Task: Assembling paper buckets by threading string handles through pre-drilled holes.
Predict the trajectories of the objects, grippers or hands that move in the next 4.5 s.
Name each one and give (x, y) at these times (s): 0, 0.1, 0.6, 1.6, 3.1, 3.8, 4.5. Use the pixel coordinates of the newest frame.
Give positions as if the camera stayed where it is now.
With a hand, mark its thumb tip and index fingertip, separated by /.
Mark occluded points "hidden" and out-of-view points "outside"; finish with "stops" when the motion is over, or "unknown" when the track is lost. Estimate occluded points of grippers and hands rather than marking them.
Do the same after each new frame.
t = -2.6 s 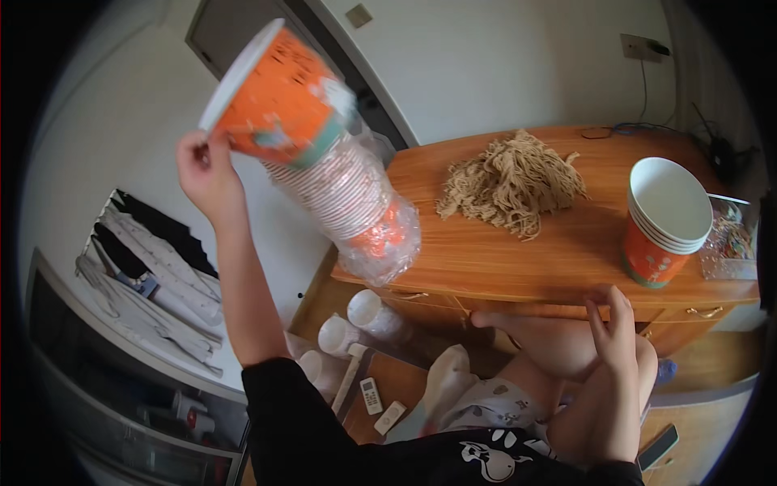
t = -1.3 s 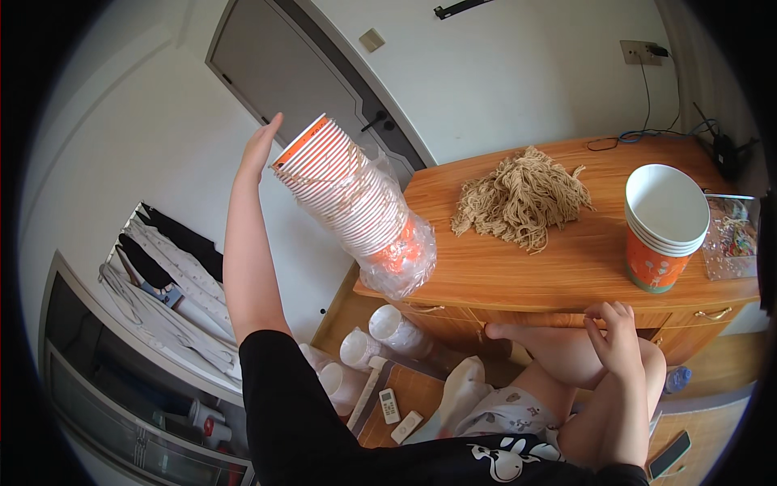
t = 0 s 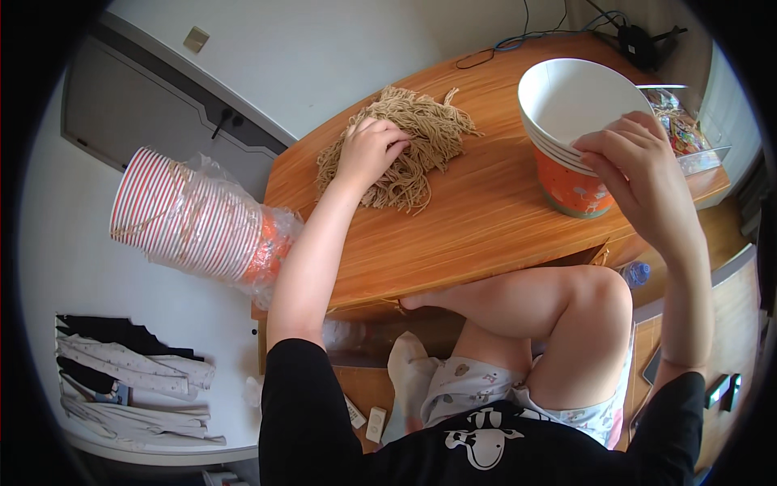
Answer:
orange paper bucket: (583, 109) (586, 106) (587, 108) (494, 59) (401, 235) (409, 245) (422, 249)
piece of tan string: hidden hidden (392, 120) (335, 396) (400, 347) (400, 340) (415, 325)
left hand: (405, 144)/(404, 138) (407, 144)/(407, 138) (387, 117)/(387, 118) (233, 377)/(281, 385) (379, 323)/(395, 333) (364, 320)/(386, 329) (467, 311)/(382, 290)
right hand: (598, 154)/(593, 140) (599, 152)/(594, 145) (610, 148)/(625, 133) (621, 127)/(704, 157) (483, 250)/(441, 222) (459, 303)/(423, 283) (474, 312)/(433, 294)

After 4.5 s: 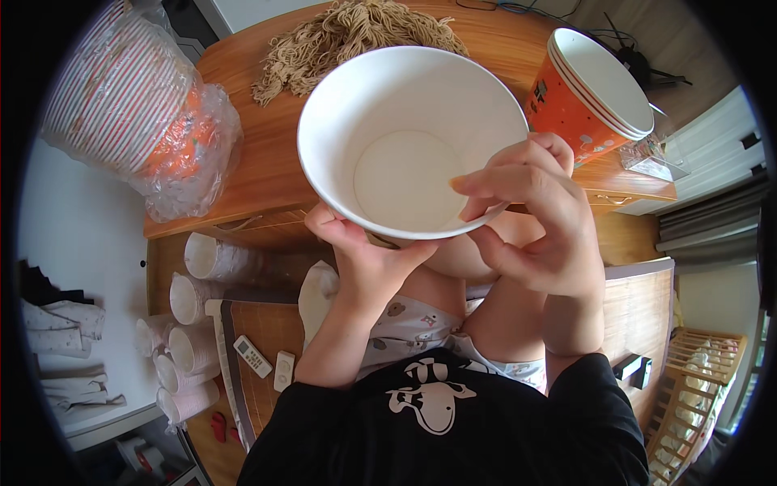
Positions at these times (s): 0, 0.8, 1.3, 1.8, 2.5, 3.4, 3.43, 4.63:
orange paper bucket: (413, 146) (459, 218) (477, 242) (484, 270) (502, 313) (505, 315) (504, 316) (494, 304)
left hand: (448, 233)/(348, 189) (465, 279)/(361, 237) (466, 329)/(393, 240) (445, 357)/(403, 253) unknown
right hand: (492, 227)/(463, 191) (507, 316)/(511, 320) (536, 312)/(535, 297) (540, 296)/(549, 286) (570, 256)/(587, 232) (565, 270)/(562, 245) (564, 271)/(561, 246) (547, 246)/(557, 233)

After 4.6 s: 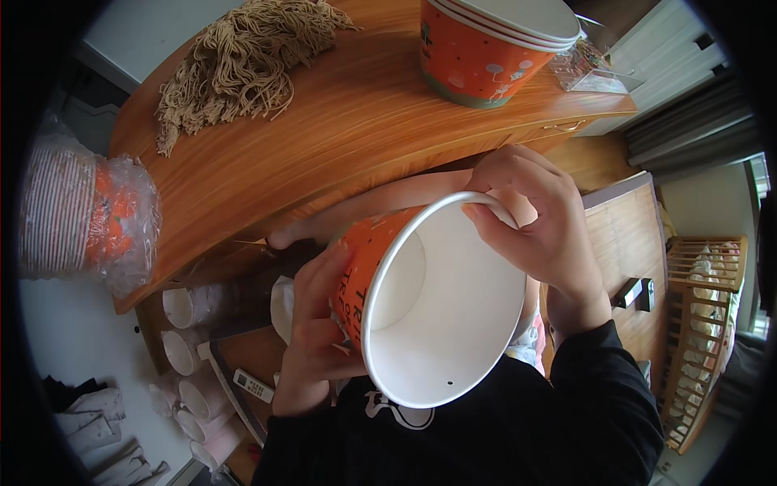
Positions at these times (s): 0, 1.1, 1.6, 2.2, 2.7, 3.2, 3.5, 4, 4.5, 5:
orange paper bucket: (427, 294) (513, 283) (673, 33) (624, 14) (684, 46) (299, 138) (305, 136) (290, 129) stops
piece of tan string: hidden hidden (373, 273) (350, 266) (347, 277) (312, 261) (283, 247) (321, 249) (330, 271) (333, 281)
left hand: (402, 336)/(378, 282) (460, 324)/(396, 259) (412, 295)/(349, 268) (355, 278)/(302, 266) (309, 263)/(324, 277) (273, 282)/(300, 282) (270, 261)/(290, 262) (307, 262)/(323, 270) (320, 279)/(341, 279) (330, 282)/(347, 292)
right hand: (475, 211)/(480, 194) (527, 248)/(581, 127) unknown

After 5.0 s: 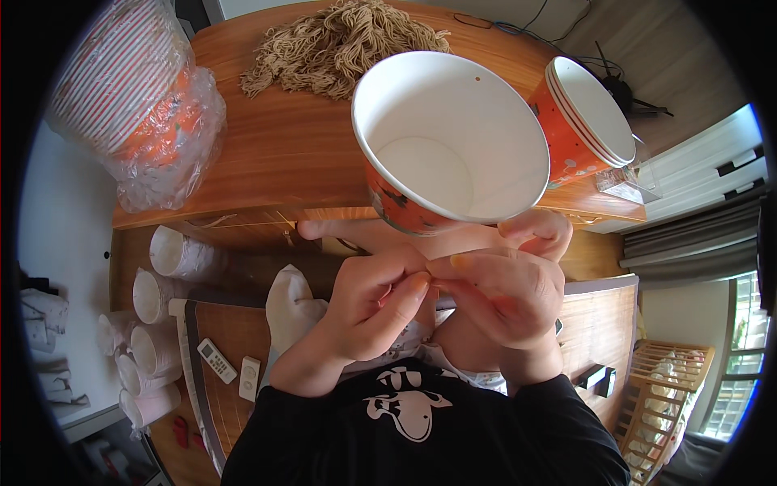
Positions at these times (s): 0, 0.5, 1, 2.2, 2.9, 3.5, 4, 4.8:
orange paper bucket: (448, 143) (448, 143) (448, 143) (434, 136) (467, 147) (442, 146) (471, 145) (458, 131)
piece of tan string: (431, 277) (435, 283) (411, 230) (409, 202) (403, 194) (397, 185) (430, 243) (435, 217)
left hand: (418, 279)/(424, 292) (431, 287)/(432, 279) (403, 239)/(387, 245) (419, 210)/(399, 221) (424, 231)/(390, 206) (341, 187)/(356, 168) (379, 218)/(380, 208) (427, 234)/(424, 215)
right hand: (438, 283)/(452, 263) (452, 294)/(432, 294) (446, 255)/(467, 222) (447, 182)/(399, 146) (411, 265)/(431, 243) (430, 261)/(450, 250) (463, 286)/(490, 263) (449, 250)/(482, 246)

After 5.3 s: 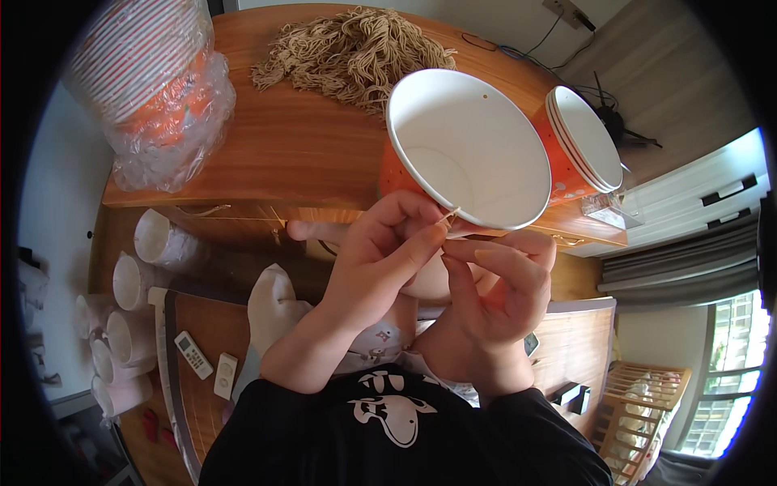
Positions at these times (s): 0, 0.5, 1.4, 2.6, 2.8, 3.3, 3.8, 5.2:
piece of tan string: (450, 219) (443, 220) (443, 221) (446, 221) (445, 221) (450, 221) (455, 225) (460, 248)
left hand: (433, 233)/(436, 220) (434, 231)/(431, 221) (426, 236)/(429, 225) (436, 237)/(435, 227) (435, 238)/(435, 227) (431, 230)/(433, 222) (443, 236)/(439, 228) (453, 214)/(468, 233)
right hand: (450, 255)/(482, 248) (456, 225)/(464, 203) (459, 234)/(465, 209) (463, 237)/(478, 224) (461, 237)/(476, 222) (469, 237)/(475, 219) (465, 235)/(498, 204) (471, 270)/(497, 277)

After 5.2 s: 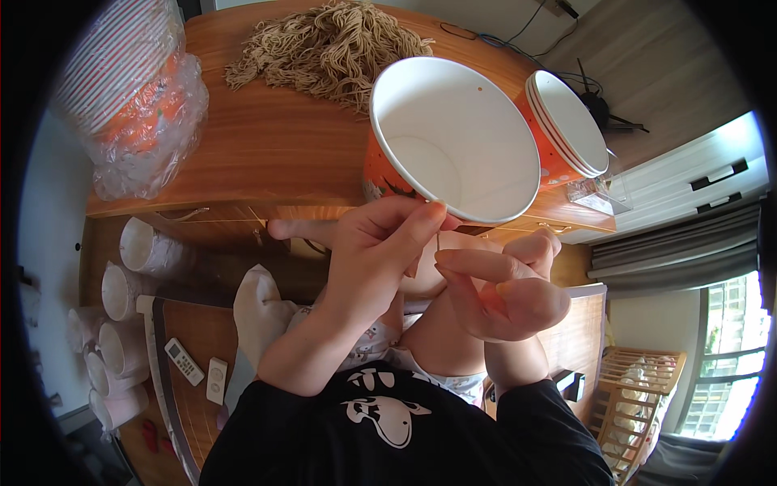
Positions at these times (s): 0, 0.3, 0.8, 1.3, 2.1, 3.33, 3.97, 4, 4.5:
orange paper bucket: (450, 143) (453, 140) (453, 140) (454, 143) (426, 318) (435, 151) stops
piece of tan string: (438, 241) (440, 227) (442, 226) (423, 252) (423, 301) (440, 167) (494, 208) (495, 209) (490, 174)
left hand: (428, 205)/(446, 224) (404, 208)/(441, 225) (435, 232)/(442, 237) (420, 216)/(395, 183) (202, 269)/(311, 268) (414, 240)/(431, 236) (352, 237)/(396, 233) (343, 234)/(387, 235) (438, 287)/(429, 322)
right hand: (452, 263)/(478, 270) (433, 271)/(487, 263) (418, 275)/(456, 260) (414, 305)/(448, 290) (514, 348)/(538, 290) (438, 250)/(481, 201) (497, 278)/(516, 277) (497, 278)/(516, 276) (455, 288)/(471, 264)

